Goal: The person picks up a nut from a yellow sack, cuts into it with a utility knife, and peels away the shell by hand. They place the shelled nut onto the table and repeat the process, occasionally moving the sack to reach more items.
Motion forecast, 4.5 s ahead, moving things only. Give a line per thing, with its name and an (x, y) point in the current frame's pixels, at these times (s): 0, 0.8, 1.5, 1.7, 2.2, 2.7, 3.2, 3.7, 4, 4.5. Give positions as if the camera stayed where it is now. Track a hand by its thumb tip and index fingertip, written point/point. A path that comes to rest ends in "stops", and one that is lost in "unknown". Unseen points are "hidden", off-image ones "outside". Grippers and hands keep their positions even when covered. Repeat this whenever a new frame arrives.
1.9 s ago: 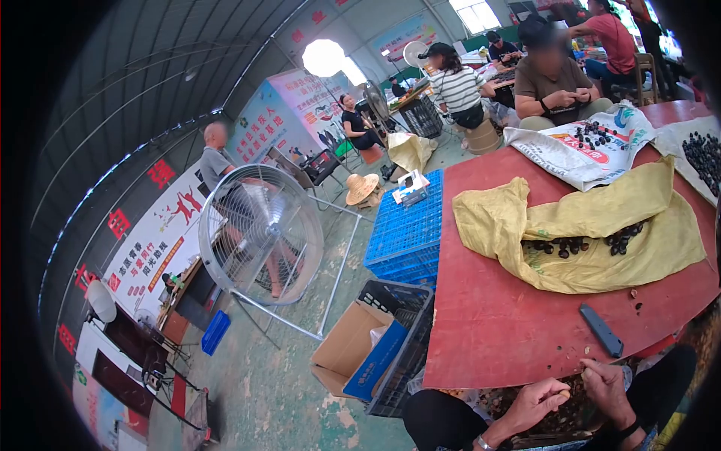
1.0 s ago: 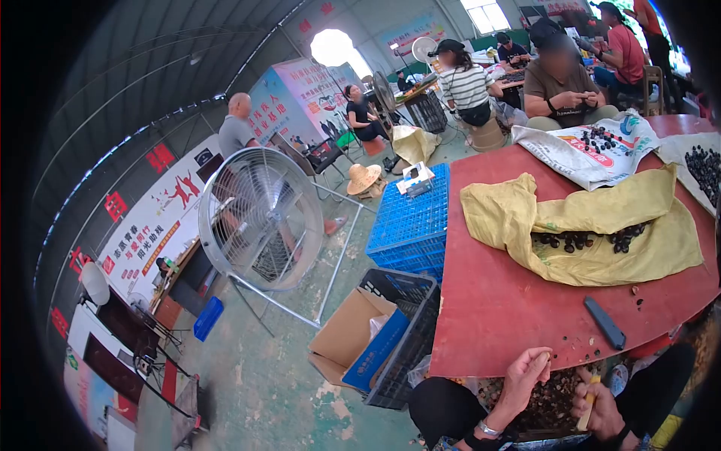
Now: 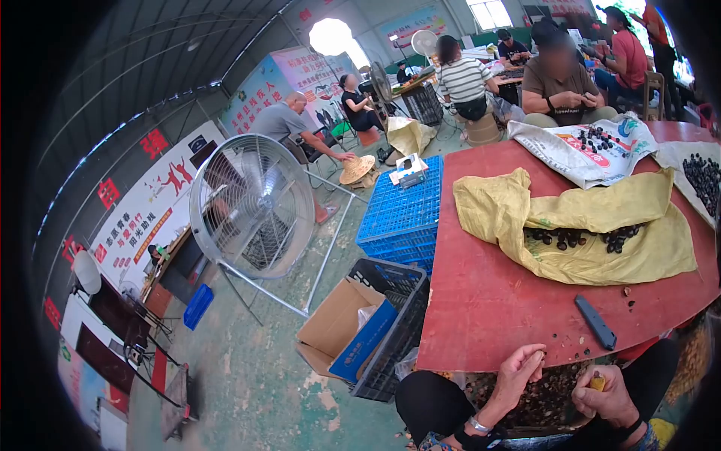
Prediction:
yellow-handled knife: (596, 386) (572, 375) (567, 363) (568, 363) (566, 369) (561, 365) (563, 362) (569, 368) (583, 360) (578, 367)
partly shelled nut: (542, 355) (542, 356) (546, 358) (548, 359) (553, 362) (552, 362) (554, 360) (554, 366) stops
left hand: (538, 354)/(544, 348) (538, 357)/(545, 351) (541, 358)/(545, 351) (545, 360)/(547, 353) (552, 363)/(549, 355) (553, 363)/(550, 355) (554, 361)/(551, 352) (557, 369)/(557, 363) (552, 364)/(556, 355) (552, 368)/(552, 363)
right hand: (578, 393)/(581, 394) (567, 376)/(560, 359) (569, 366)/(563, 350) (569, 366)/(564, 350) (563, 375)/(560, 355) (561, 372)/(560, 351) (563, 369)/(563, 349) (569, 369)/(565, 351) (587, 358)/(573, 349) (573, 373)/(571, 358)

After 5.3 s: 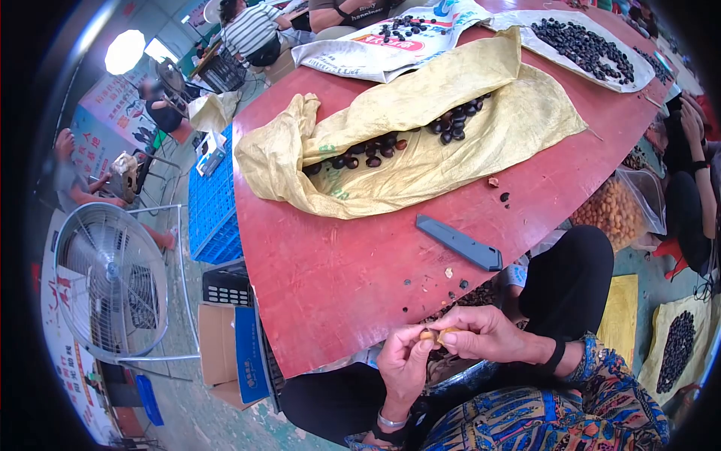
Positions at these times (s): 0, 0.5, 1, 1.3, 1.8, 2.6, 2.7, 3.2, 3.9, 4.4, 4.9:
partly shelled nut: (428, 337) (405, 328) (424, 332) (422, 332) (428, 336) (424, 333) (422, 333) (408, 330) (421, 336) stops
left hand: (429, 339)/(423, 329) (401, 336)/(402, 321) (422, 335)/(419, 323) (423, 335)/(419, 324) (427, 339)/(423, 330) (425, 338)/(425, 325) (422, 339)/(424, 323) (393, 333)/(411, 312) (421, 340)/(418, 325) (420, 340)/(417, 325) (421, 332)/(420, 319)

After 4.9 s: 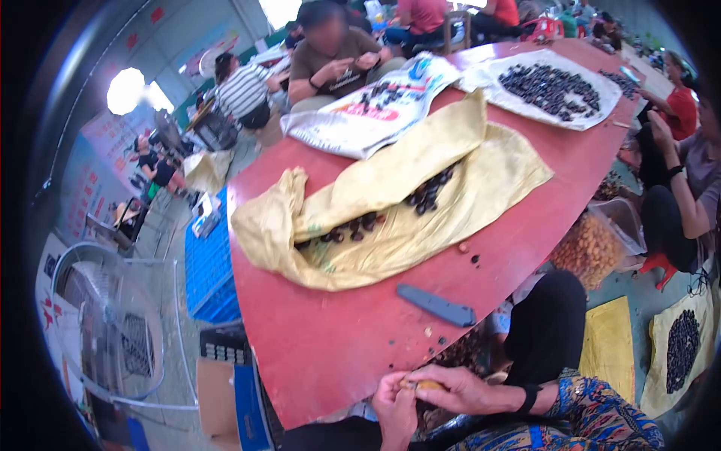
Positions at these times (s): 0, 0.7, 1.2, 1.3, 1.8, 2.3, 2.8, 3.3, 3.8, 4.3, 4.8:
yellow-handled knife: (428, 386) (419, 397) (412, 404) (410, 405) (403, 410) (420, 383) (433, 383) (526, 291) (545, 231) (536, 234) (518, 248)
partly shelled nut: (406, 384) (402, 385) (392, 394) (390, 404) hidden hidden hidden hidden hidden hidden hidden
left hand: (406, 383)/(404, 372) (399, 382)/(405, 374) (389, 399)/(385, 377) (385, 412)/(382, 386) (264, 430)/(268, 424) (275, 418)/(275, 411) (201, 340)/(209, 319) (324, 241)/(324, 216) (299, 212)/(293, 179) (273, 221)/(261, 211) (298, 153)/(296, 140)
right hand: (421, 394)/(409, 379) (418, 391)/(402, 383) (404, 393)/(390, 384) (404, 393)/(390, 385) (396, 415)/(395, 402) (419, 394)/(412, 381) (427, 399)/(424, 382) (518, 309)/(504, 292) (535, 247)/(524, 232) (528, 244)/(519, 232) (512, 258)/(502, 246)

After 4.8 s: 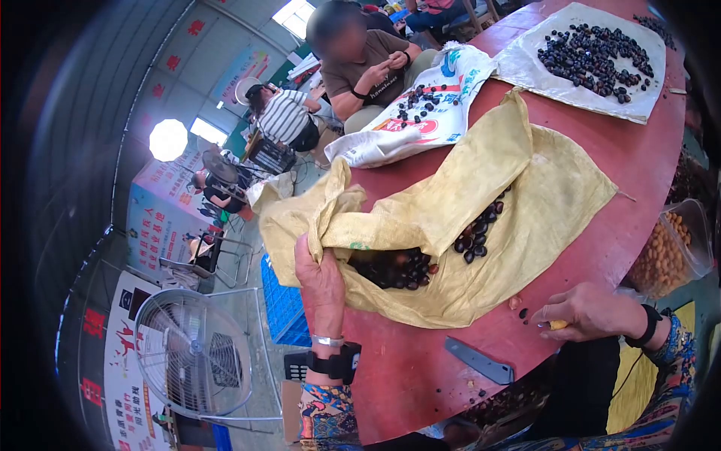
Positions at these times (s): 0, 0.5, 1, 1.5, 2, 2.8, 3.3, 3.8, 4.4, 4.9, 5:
yellow-handled knife: (557, 325) (546, 311) (546, 312) (485, 387) (464, 384) (447, 381) (433, 386) (433, 384) (437, 383) (443, 386) (448, 390)
yellow woven sack: (442, 225) (455, 226) (458, 237) (451, 230) stops
dark blue blade case: (480, 361) (480, 361) (480, 361) (480, 361) (466, 355) hidden hidden hidden hidden (440, 381) (443, 388)
left hand: (323, 241)/(318, 228) (316, 273)/(303, 265) (347, 328)/(317, 305) (381, 314)/(378, 297) (397, 306)/(389, 295) (414, 384)/(410, 374) (416, 386)/(409, 377) (415, 386)/(410, 379) (418, 386)/(409, 379) (415, 385)/(408, 381) (410, 383)/(403, 379)
right hand: (548, 336)/(541, 321) (539, 327)/(533, 309) (538, 326)/(534, 309) (466, 409)/(465, 385) (469, 380)/(458, 361) (447, 392)/(439, 376) (438, 392)/(436, 382) (446, 385)/(445, 379) (436, 389)/(445, 379) (446, 391)/(454, 383) (453, 392)/(459, 386)

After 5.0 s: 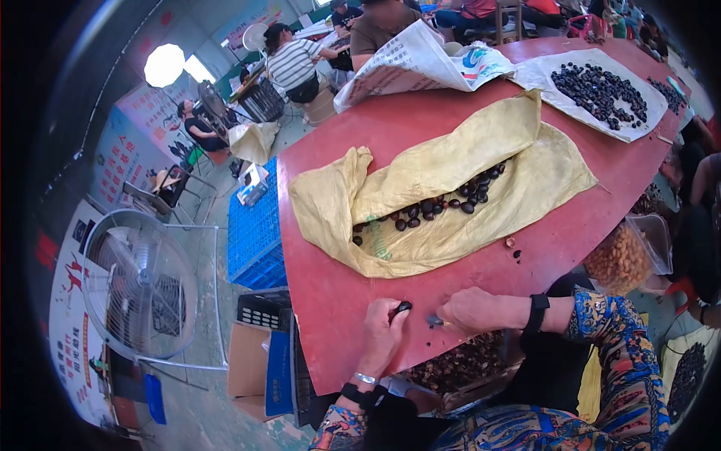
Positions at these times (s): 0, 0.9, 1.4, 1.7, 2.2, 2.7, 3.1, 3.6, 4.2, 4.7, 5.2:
yellow-handled knife: (444, 321) (456, 320) hidden hidden hidden (447, 321) (451, 306) (449, 312) (448, 313) (439, 323) (439, 325)
dark blue blade case: (435, 322) hidden hidden hidden hidden (438, 321) (442, 304) (441, 309) (439, 310) hidden hidden
dark oval nut: (404, 307) (411, 317) (411, 317) (411, 317) (411, 317) (411, 317) (408, 307) (362, 287) stops
dark oval nut: hidden hidden hidden hidden hidden (400, 281) (399, 292) (399, 305) (399, 319) (412, 324) (415, 324)
left hand: (404, 312)/(398, 306) (365, 230)/(363, 225) (352, 220)/(348, 211) (386, 204)/(371, 198) (390, 207)/(381, 195) (401, 278)/(405, 278) (410, 315)/(404, 305) (370, 292)/(361, 275) (402, 320)/(396, 307) (414, 329)/(410, 316) (414, 332)/(412, 318)
right hand: (449, 323)/(456, 317) (476, 325)/(475, 317) (485, 336)/(485, 327) (481, 339)/(476, 328) (466, 334)/(453, 323) (466, 326)/(458, 316) (463, 309)/(463, 302) (466, 316)/(460, 308) (464, 316)/(458, 307) (446, 325)/(448, 317) (449, 327)/(448, 319)

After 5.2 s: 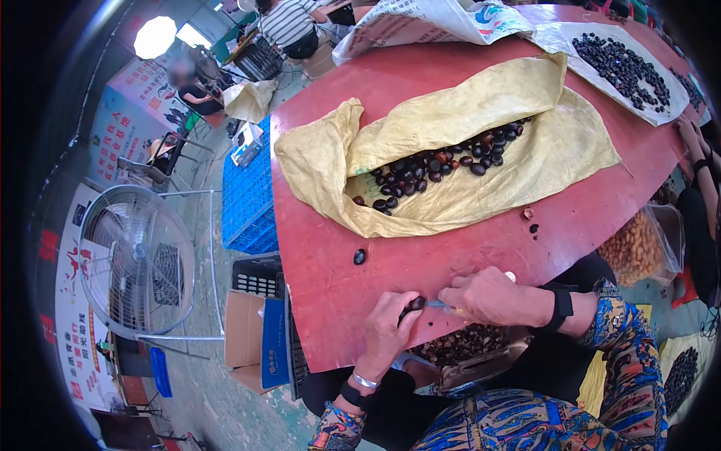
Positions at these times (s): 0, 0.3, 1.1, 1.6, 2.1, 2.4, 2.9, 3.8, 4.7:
dark blue blade case: hidden hidden hidden (446, 298) (446, 301) (445, 302) (445, 305) (432, 305) hidden
dark oval nut: (417, 302) (413, 302) (400, 308) (390, 317) (390, 312) (387, 310) (361, 266) (398, 294) (398, 294)
dark oval nut: hidden hidden hidden hidden hidden hidden (369, 281) (404, 311) (412, 313)
left hand: (416, 311)/(414, 295) (417, 312)/(414, 294) (420, 311)/(416, 297) (419, 310)/(414, 298) (420, 308)/(412, 297) (420, 308)/(412, 298) (384, 272)/(372, 262) (410, 316)/(403, 303) (414, 319)/(411, 304)

